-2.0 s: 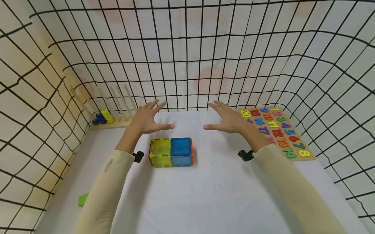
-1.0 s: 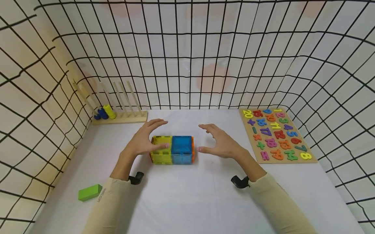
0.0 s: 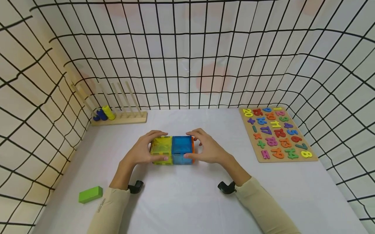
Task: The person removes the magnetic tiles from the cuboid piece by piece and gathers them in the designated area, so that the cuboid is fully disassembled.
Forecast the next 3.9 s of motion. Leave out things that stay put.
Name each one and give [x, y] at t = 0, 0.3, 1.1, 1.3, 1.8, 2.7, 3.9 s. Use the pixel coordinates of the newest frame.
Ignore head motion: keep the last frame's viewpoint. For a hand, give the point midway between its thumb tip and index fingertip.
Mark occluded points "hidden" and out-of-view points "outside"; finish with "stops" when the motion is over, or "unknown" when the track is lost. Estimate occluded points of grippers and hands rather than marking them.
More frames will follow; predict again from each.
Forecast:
dark blue square tile: [182, 144] [182, 144] [182, 144] [181, 144] [181, 143] [188, 133] [193, 122]
left hand: [171, 145] [170, 146] [167, 145] [167, 145] [165, 145] [161, 144] [161, 145]
right hand: [187, 144] [186, 145] [185, 144] [184, 144] [183, 144] [191, 134] [197, 123]

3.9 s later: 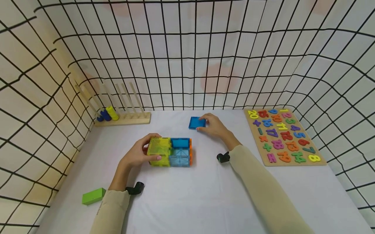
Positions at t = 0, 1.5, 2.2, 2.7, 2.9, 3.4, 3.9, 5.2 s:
orange square tile: [191, 152] [191, 152] [191, 152] [191, 152] [189, 145] [189, 146] [190, 146] [215, 123]
left hand: [165, 147] [164, 143] [162, 139] stops
right hand: [201, 124] [202, 137] [195, 144] [192, 143] [192, 144] [191, 144] [191, 146] [215, 123]

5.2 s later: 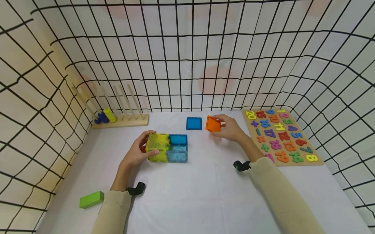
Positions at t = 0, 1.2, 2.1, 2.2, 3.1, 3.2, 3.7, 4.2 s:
right hand: [214, 125] [215, 123] [202, 138] [200, 140] [191, 150] [190, 150] [187, 155] [185, 155]

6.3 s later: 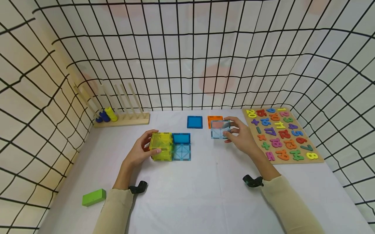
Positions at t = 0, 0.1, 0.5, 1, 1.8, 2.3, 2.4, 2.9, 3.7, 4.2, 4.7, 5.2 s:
light blue square tile: [221, 129] [225, 127] [234, 123] stops
right hand: [226, 126] [231, 123] [239, 119] [243, 116] [241, 119] [238, 120] [237, 121] [221, 129] [200, 137] [195, 138] [189, 139] [188, 136]

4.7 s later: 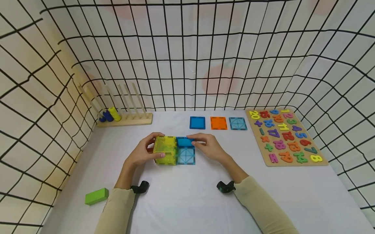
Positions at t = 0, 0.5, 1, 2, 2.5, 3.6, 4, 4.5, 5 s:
yellow magnetic tile cube: [165, 150] [165, 151] [165, 150] [157, 150] [157, 151] [158, 154] stops
dark blue square tile: [185, 142] [186, 141] [188, 139] [200, 137] [196, 139] stops
light blue square tile: [186, 156] [186, 156] [186, 156] [186, 156] [186, 156] [186, 156] [186, 156] [186, 156] [176, 165]
left hand: [168, 144] [168, 145] [168, 145] [160, 145] [160, 145] [163, 148] stops
right hand: [192, 140] [191, 137] [195, 135] [204, 134] [200, 139] [202, 143] [194, 149] [189, 154] [184, 158]

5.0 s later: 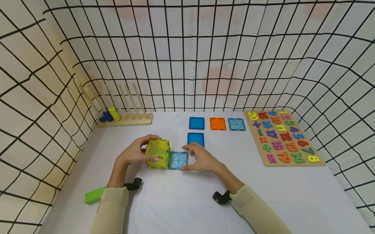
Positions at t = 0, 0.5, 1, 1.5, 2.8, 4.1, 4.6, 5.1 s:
yellow magnetic tile cube: [158, 154] [158, 153] [159, 154] [161, 153] [162, 152] [172, 152] stops
light blue square tile: [179, 161] [179, 160] [184, 160] [199, 150] [220, 140] stops
right hand: [184, 158] [183, 160] [186, 161] [201, 151] [223, 140] [199, 145] [191, 146] [183, 147]

